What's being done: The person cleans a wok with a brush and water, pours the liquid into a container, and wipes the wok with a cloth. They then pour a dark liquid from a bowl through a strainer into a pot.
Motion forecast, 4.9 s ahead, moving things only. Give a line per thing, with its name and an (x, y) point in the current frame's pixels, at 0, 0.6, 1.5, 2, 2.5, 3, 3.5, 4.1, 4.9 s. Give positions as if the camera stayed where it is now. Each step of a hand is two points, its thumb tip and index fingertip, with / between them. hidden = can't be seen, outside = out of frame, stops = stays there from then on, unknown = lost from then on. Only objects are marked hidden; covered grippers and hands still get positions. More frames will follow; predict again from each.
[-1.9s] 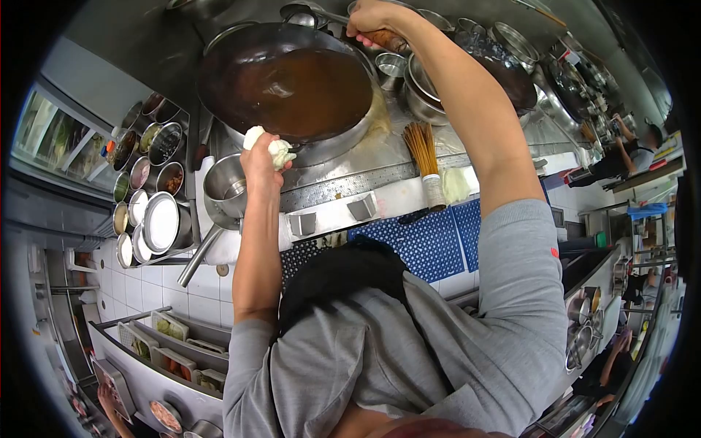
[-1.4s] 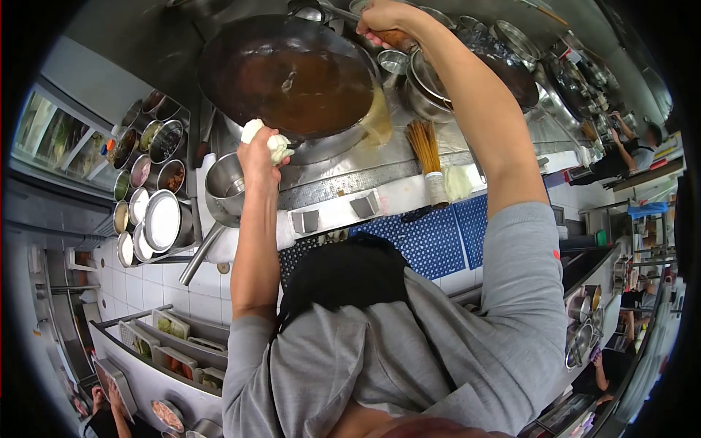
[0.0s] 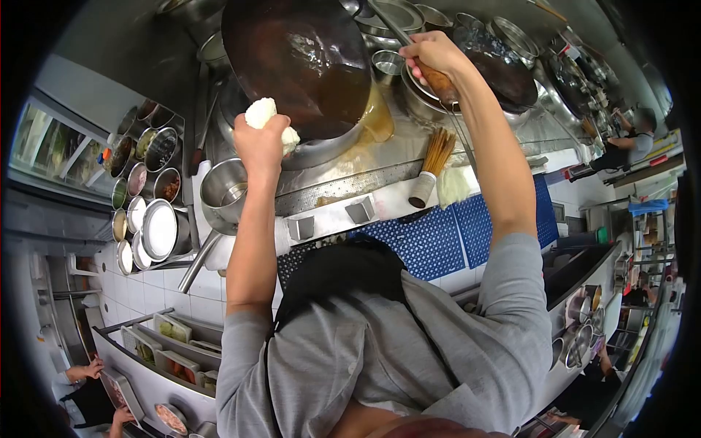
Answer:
large black wok: (297, 64) (280, 81) (288, 84) stops
steel ladle with wooden handle: (396, 33) (407, 44) (399, 12) (349, 104) (399, 19) (399, 6) (341, 71) (331, 52) (398, 24)
pale yellow cloth: (271, 123) (266, 189) (282, 138) (284, 138) (332, 211) (323, 212) stops
small steel pot: (227, 192) (227, 192) (227, 192) (227, 192) (227, 192) (227, 192) (221, 190) (275, 80) (280, 78)
left hand: (280, 117)/(266, 113) (271, 181)/(254, 171) (282, 126)/(282, 127) (277, 123)/(284, 129) (328, 223)/(323, 189) (302, 192)/(278, 164) (233, 203)/(219, 209) (278, 97)/(266, 93) (296, 92)/(290, 92)
right hand: (400, 51)/(401, 53) (418, 83)/(420, 63) (409, 10)/(400, 13) (382, 109)/(369, 117) (407, 42)/(407, 44) (404, 6)/(409, 10) (373, 73)/(349, 80) (377, 66)/(358, 70) (400, 31)/(396, 31)

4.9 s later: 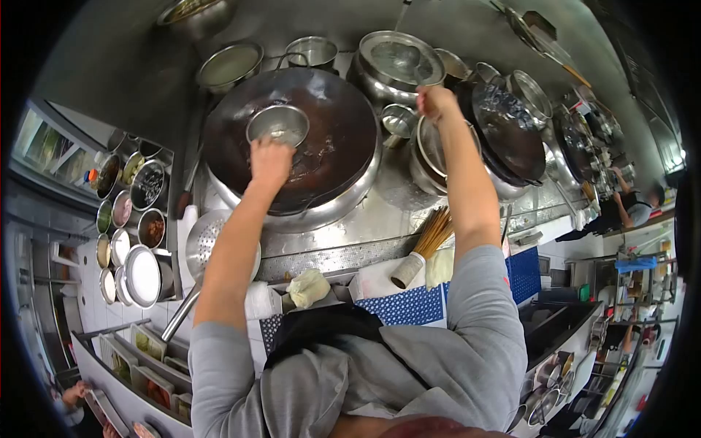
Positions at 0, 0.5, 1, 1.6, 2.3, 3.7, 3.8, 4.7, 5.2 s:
steel ladle with wooden handle: (419, 88) (389, 106) (382, 112) (430, 87) (343, 185) (385, 260) stops
bamboo wok brush: (423, 247) (423, 247) (423, 247) (423, 247) (423, 247) (375, 151) (328, 133) (293, 127) (295, 123)
small steel pot: (278, 130) (292, 128) (284, 130) (283, 127) (284, 125) (293, 126) (296, 124) (299, 117) (296, 122)
left hand: (293, 154)/(286, 153) (303, 154)/(304, 146) (284, 151)/(274, 144) (280, 149)/(267, 143) (279, 145)/(269, 142) (265, 136)/(261, 123) (270, 134)/(264, 123) (273, 126)/(273, 126) (272, 124)/(266, 116)
right hand: (420, 92)/(415, 92) (426, 111)/(398, 110) (397, 168)/(405, 138) (437, 82)/(440, 87) (349, 237)/(358, 205) (380, 224)/(399, 176) (361, 171)/(357, 133) (312, 135)/(303, 128) (305, 122)/(305, 114)

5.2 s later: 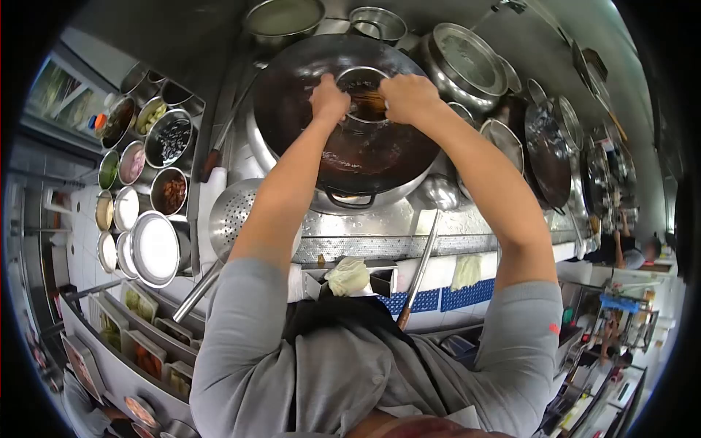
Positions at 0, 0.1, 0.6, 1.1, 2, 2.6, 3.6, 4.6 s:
bamboo wok brush: (375, 103) (370, 108) (364, 115) (356, 111) (392, 141) (377, 139) (381, 138) (398, 130)
small steel pot: (363, 99) (363, 101) (356, 107) (353, 107) (355, 110) (358, 111) stops
left hand: (342, 95)/(334, 84) (340, 100)/(332, 90) (337, 91)/(332, 73) (334, 92)/(329, 82) (324, 107)/(321, 104) (332, 109)/(330, 102) (339, 91)/(341, 74) (334, 100)/(334, 85)
right hand: (393, 108)/(391, 98) (387, 113)/(385, 103) (388, 124)/(382, 112) (373, 115)/(373, 100) (431, 172)/(425, 161) (382, 148)/(384, 141) (404, 167)/(401, 146) (422, 163)/(420, 147)

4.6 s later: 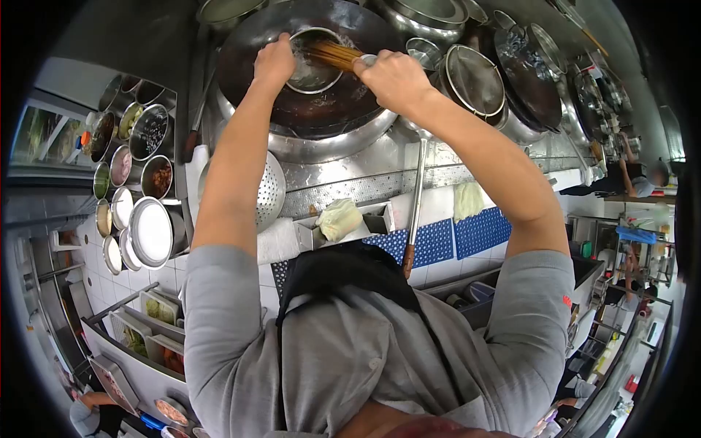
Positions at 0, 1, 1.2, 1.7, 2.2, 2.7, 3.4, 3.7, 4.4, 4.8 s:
pale yellow cloth: (468, 200) (468, 200) (468, 200) (474, 198) (478, 205) (441, 168) (216, 155) (232, 104) (231, 159) (235, 149)
bamboo wok brush: (348, 59) (439, 111) (446, 167) (444, 183) stops
small steel pot: (313, 61) (306, 60) (309, 61) (303, 45) (216, 69) (174, 170) (223, 175) (231, 189) (208, 249) (217, 243)
left hand: (287, 53)/(284, 40) (303, 73)/(300, 60) (314, 77)/(309, 76) (262, 45)/(271, 40) (181, 49)/(202, 28) (147, 185)/(154, 165) (194, 165)/(201, 181) (195, 179)/(199, 196) (188, 216)/(179, 226) (198, 205)/(187, 221)
right hand: (378, 82)/(372, 67) (453, 156)/(466, 129) (446, 206)/(463, 190) (461, 204)/(463, 202) (490, 206)/(484, 201) (471, 158)/(449, 143) (221, 192)/(210, 146) (224, 118)/(225, 125) (213, 169)/(228, 173) (221, 151)/(233, 159)

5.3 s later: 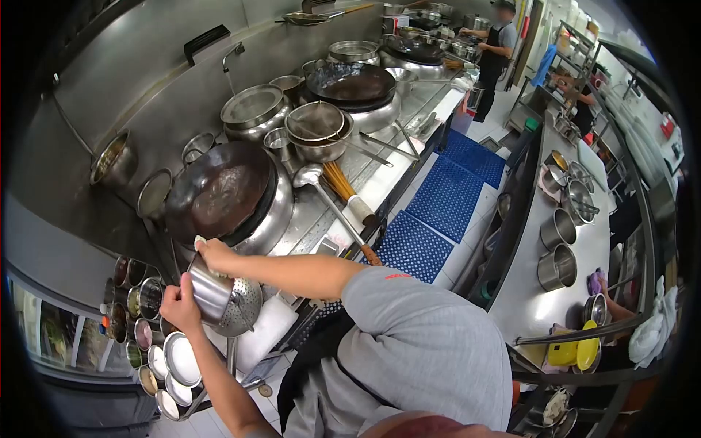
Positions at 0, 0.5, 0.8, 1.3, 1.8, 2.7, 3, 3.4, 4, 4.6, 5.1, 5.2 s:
pale yellow cloth: (200, 243) (242, 209) (262, 204) (295, 197) (255, 227) (244, 190) (230, 217) (207, 269) (215, 259) (203, 267) (204, 220) (212, 260)
small steel pot: (208, 289) (233, 244) (252, 216) (275, 210) (211, 213) (212, 248) (208, 238) (201, 235) (205, 235) (199, 236) (211, 233) (209, 240)
left hand: (184, 275)/(186, 297) (202, 235)/(201, 253) (215, 206)/(219, 227) (245, 195)/(240, 213) (173, 225)/(187, 228) (174, 248)/(191, 237) (168, 228)/(184, 225) (182, 239)/(174, 226) (184, 235)/(171, 220) (181, 249)/(185, 245) (190, 249)/(185, 239) (182, 251)/(175, 240)
right hand: (196, 240)/(204, 261) (238, 205)/(234, 225) (264, 191)/(258, 210) (284, 178)/(277, 194) (255, 203)/(246, 213) (242, 173)/(234, 188) (206, 207)/(207, 218) (217, 268)/(215, 265) (228, 256)/(220, 255) (222, 266)/(209, 266) (222, 237)/(221, 234) (220, 259)/(218, 255)

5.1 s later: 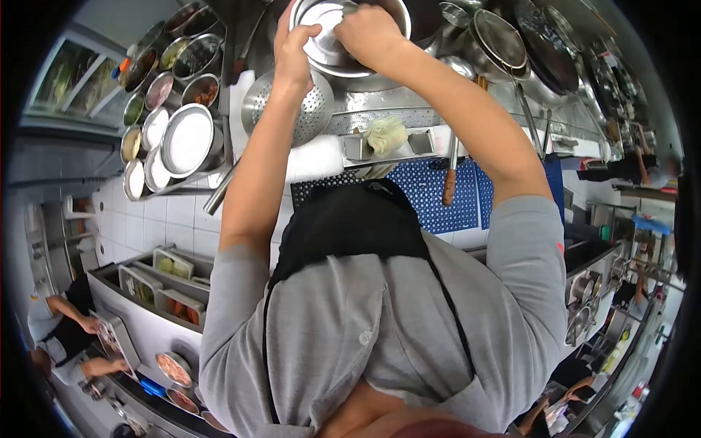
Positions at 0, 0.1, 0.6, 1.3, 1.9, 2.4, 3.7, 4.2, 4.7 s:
pale yellow cloth: (348, 13) (318, 57) (301, 79) (285, 74) (296, 164) (338, 133) (288, 169) (336, 118) (261, 103)
small steel pot: (349, 31) (345, 35) (325, 49) (283, 50) (243, 67) (274, 103) (288, 99) stops
small metal spoon: (288, 123) (288, 123) (288, 123) (288, 123) (288, 123) (288, 123) (320, 117) (345, 123) (327, 107)
left hand: (310, 27)/(309, 14) (301, 21)/(297, 5) (289, 41)/(286, 22) (251, 58)/(248, 46) (228, 86)/(237, 84) (255, 115)/(249, 113) (262, 155)/(276, 149) (310, 104)/(323, 100) (240, 89)/(242, 87)
right hand: (353, 44)/(354, 41) (330, 63)/(329, 57) (323, 77)/(307, 73) (305, 73)/(292, 69) (293, 154)/(291, 145) (339, 119)/(335, 121) (322, 124)/(323, 120) (348, 130)/(351, 139) (347, 128)/(350, 134)

